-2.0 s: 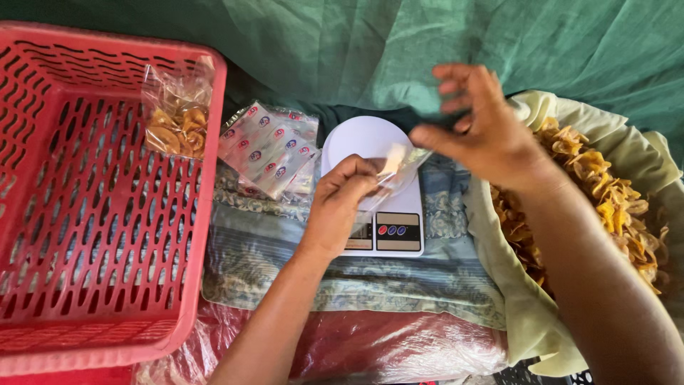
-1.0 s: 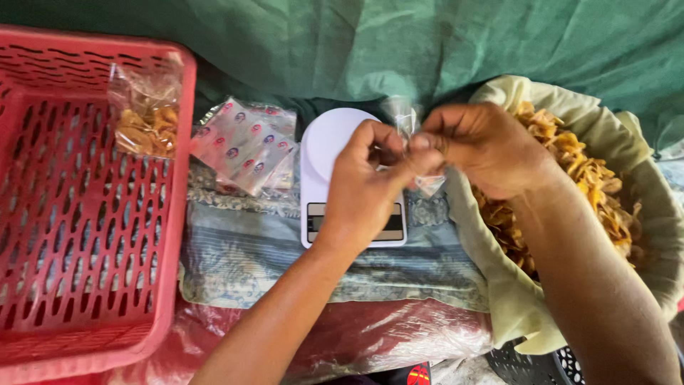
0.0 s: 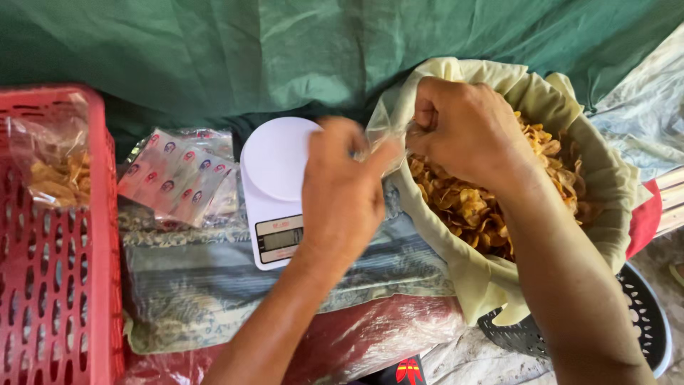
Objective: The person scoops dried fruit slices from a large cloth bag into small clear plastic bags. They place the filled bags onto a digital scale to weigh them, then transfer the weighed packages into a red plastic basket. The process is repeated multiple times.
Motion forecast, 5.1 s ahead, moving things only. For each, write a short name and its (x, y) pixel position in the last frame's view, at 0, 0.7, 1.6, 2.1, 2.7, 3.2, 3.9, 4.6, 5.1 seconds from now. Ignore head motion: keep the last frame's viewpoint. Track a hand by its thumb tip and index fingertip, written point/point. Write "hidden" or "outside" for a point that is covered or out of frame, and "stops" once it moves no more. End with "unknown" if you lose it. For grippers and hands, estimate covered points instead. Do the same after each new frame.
small clear plastic bag: (387, 134) (362, 183) (373, 187) (382, 198) (387, 203) (377, 202) (382, 190) stops
dried fruit slice: hidden hidden hidden (420, 162) (382, 206) hidden hidden hidden hidden
dried fruit slice: hidden hidden hidden hidden hidden hidden hidden (397, 174) (371, 200)
left hand: (367, 180)/(393, 145) (404, 226)/(323, 127) (374, 198)/(371, 181) (376, 208)/(378, 186) (394, 232)/(392, 196) (385, 225)/(380, 185) (379, 221)/(384, 202) (381, 224)/(380, 202) (391, 230)/(387, 194)
right hand: (416, 136)/(431, 120) (399, 184)/(407, 171) (441, 168)/(435, 152) (440, 165)/(443, 136) (394, 186)/(367, 181) (386, 177)/(366, 172) (459, 174)/(462, 170) (413, 185)/(414, 168) (398, 181)/(372, 165)

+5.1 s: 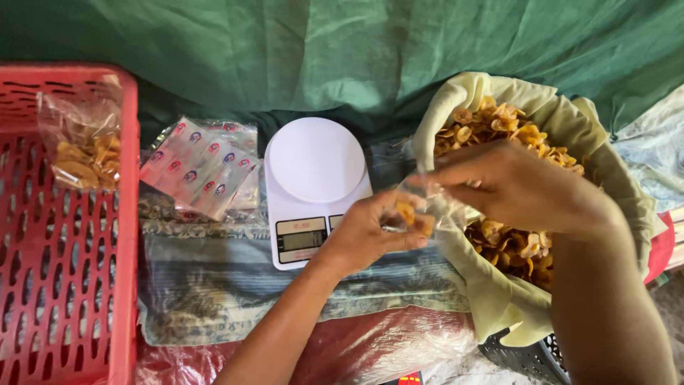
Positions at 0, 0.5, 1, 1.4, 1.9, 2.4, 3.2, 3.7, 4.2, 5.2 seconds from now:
small clear plastic bag: (421, 209) (426, 217) (426, 203) (424, 201) (428, 201) (415, 206) (429, 197) (421, 194) (421, 205) (425, 191)
dried fruit slice: hidden hidden hidden hidden (493, 141) (398, 212) hidden hidden hidden hidden
left hand: (424, 244)/(421, 206) (420, 253)/(420, 215) (416, 234)/(416, 218) (411, 237)/(416, 214) (412, 235)/(413, 215) (416, 235)/(417, 204) (418, 230)/(418, 212) (412, 231)/(410, 207) (416, 225)/(411, 208) (411, 225)/(409, 207)
right hand: (443, 196)/(417, 178) (454, 198)/(428, 186) (459, 218)/(426, 200) (468, 174)/(456, 156) (508, 152)/(503, 133) (412, 212)/(394, 200) (480, 179)/(478, 166) (497, 159)/(493, 145) (455, 208)/(434, 210) (478, 179)/(487, 168)

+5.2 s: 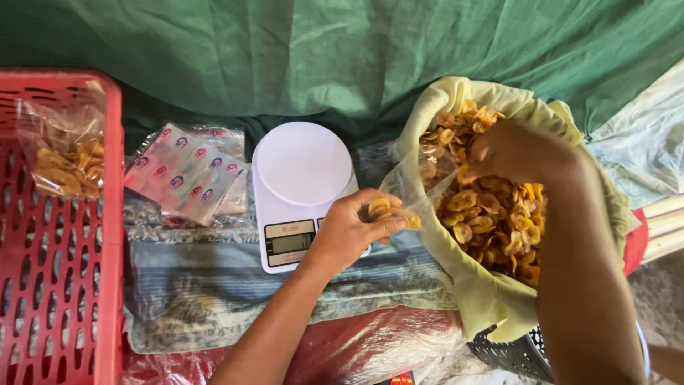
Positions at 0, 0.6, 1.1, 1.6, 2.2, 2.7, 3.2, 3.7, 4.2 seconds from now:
small clear plastic bag: (415, 190) (409, 203) (418, 195) (414, 187) (411, 187) (412, 199) (417, 183) (420, 177) (409, 187)
dried fruit slice: (466, 173) (395, 205) hidden hidden hidden hidden hidden hidden hidden
dried fruit slice: hidden hidden hidden hidden (479, 115) (388, 203) hidden hidden hidden
dried fruit slice: hidden hidden hidden hidden hidden hidden hidden (470, 123) (388, 195)
left hand: (402, 223)/(400, 206) (407, 228)/(401, 207) (409, 230)/(399, 185) (406, 221)/(403, 198) (404, 222)/(400, 199) (406, 218)/(399, 199) (402, 220)/(395, 191) stops
right hand: (465, 178)/(474, 168) (429, 186)/(408, 175) (435, 181)/(416, 169) (434, 148)/(445, 128) (482, 121)/(487, 105) (432, 194)/(428, 187) (445, 136)/(447, 132) (476, 121)/(484, 113) (432, 179)/(423, 167)

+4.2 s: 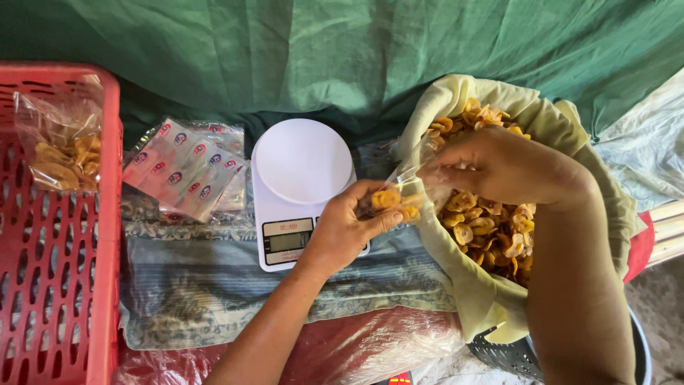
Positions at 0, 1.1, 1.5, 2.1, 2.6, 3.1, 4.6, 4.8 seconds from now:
small clear plastic bag: (408, 190) (402, 175) (409, 184) (401, 175) (398, 169) (402, 174) (403, 177) (411, 190)
left hand: (399, 218)/(394, 193) (396, 211)/(391, 195) (399, 217)/(393, 199) (393, 211)/(388, 200) (393, 213)/(387, 194) (393, 214)/(388, 196) (400, 224)/(381, 172) (398, 224)/(396, 192)
right hand: (432, 183)/(423, 170) (448, 152)/(444, 142) (447, 168)/(447, 149) (453, 177)/(448, 162) (471, 119)/(479, 101) (474, 152)/(473, 147) (441, 187)/(441, 173) (449, 185)/(447, 169)

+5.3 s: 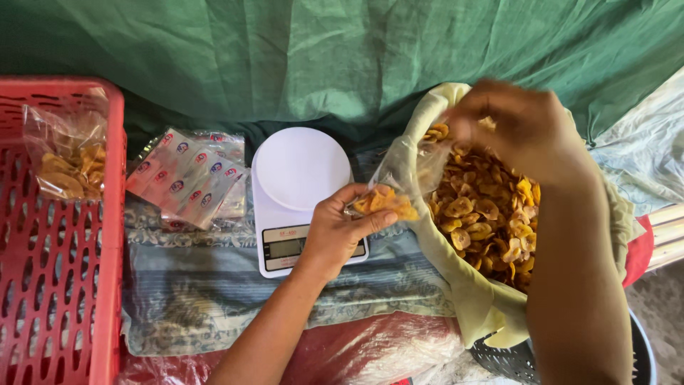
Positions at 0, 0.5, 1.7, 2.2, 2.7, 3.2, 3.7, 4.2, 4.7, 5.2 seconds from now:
small clear plastic bag: (404, 182) (403, 178) (395, 182) (396, 177) (405, 187) (407, 188) (403, 191) (396, 193) (392, 192) (396, 187)
dried fruit slice: hidden hidden hidden hidden (450, 143) (440, 146) (431, 175) (392, 207) hidden hidden
left hand: (389, 216)/(385, 195) (396, 223)/(390, 199) (396, 225)/(390, 191) (396, 219)/(390, 189) (398, 230)/(392, 193) (397, 227)/(393, 188) (398, 226)/(393, 188) (402, 232)/(394, 187) (395, 226)/(389, 190) (392, 221)/(385, 193)
right hand: (453, 135)/(453, 123) (460, 130)/(460, 123) (445, 174)/(438, 154) (442, 137)/(446, 131) (471, 150)/(471, 131) (458, 155)/(456, 134) (449, 175)/(441, 163) (438, 194)/(404, 173) (420, 205)/(420, 192) (441, 154)/(442, 142)

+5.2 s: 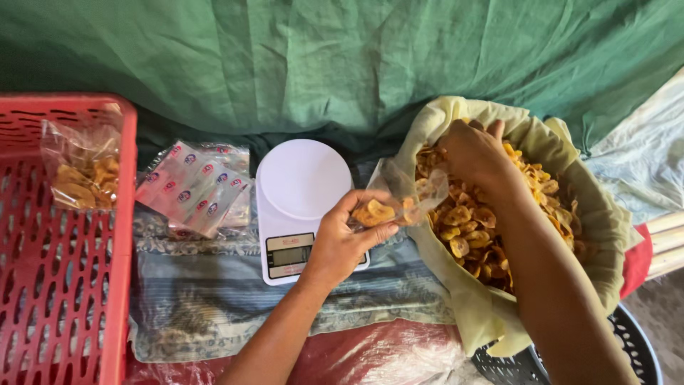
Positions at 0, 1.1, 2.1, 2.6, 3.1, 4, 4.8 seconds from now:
small clear plastic bag: (398, 197) (394, 200) (390, 199) (388, 192) (397, 201) (384, 183) (314, 153)
left hand: (394, 229)/(387, 203) (397, 232)/(386, 199) (404, 237)/(394, 194) (399, 230)/(389, 206) (401, 240)/(392, 206) (390, 224)/(385, 196) (236, 181)/(204, 147)
right hand: (442, 165)/(443, 154) (436, 193)/(430, 180) (412, 179)/(394, 163) (438, 204)/(429, 179) (487, 152)/(484, 142) (427, 188)/(417, 154) (343, 155)/(341, 145)

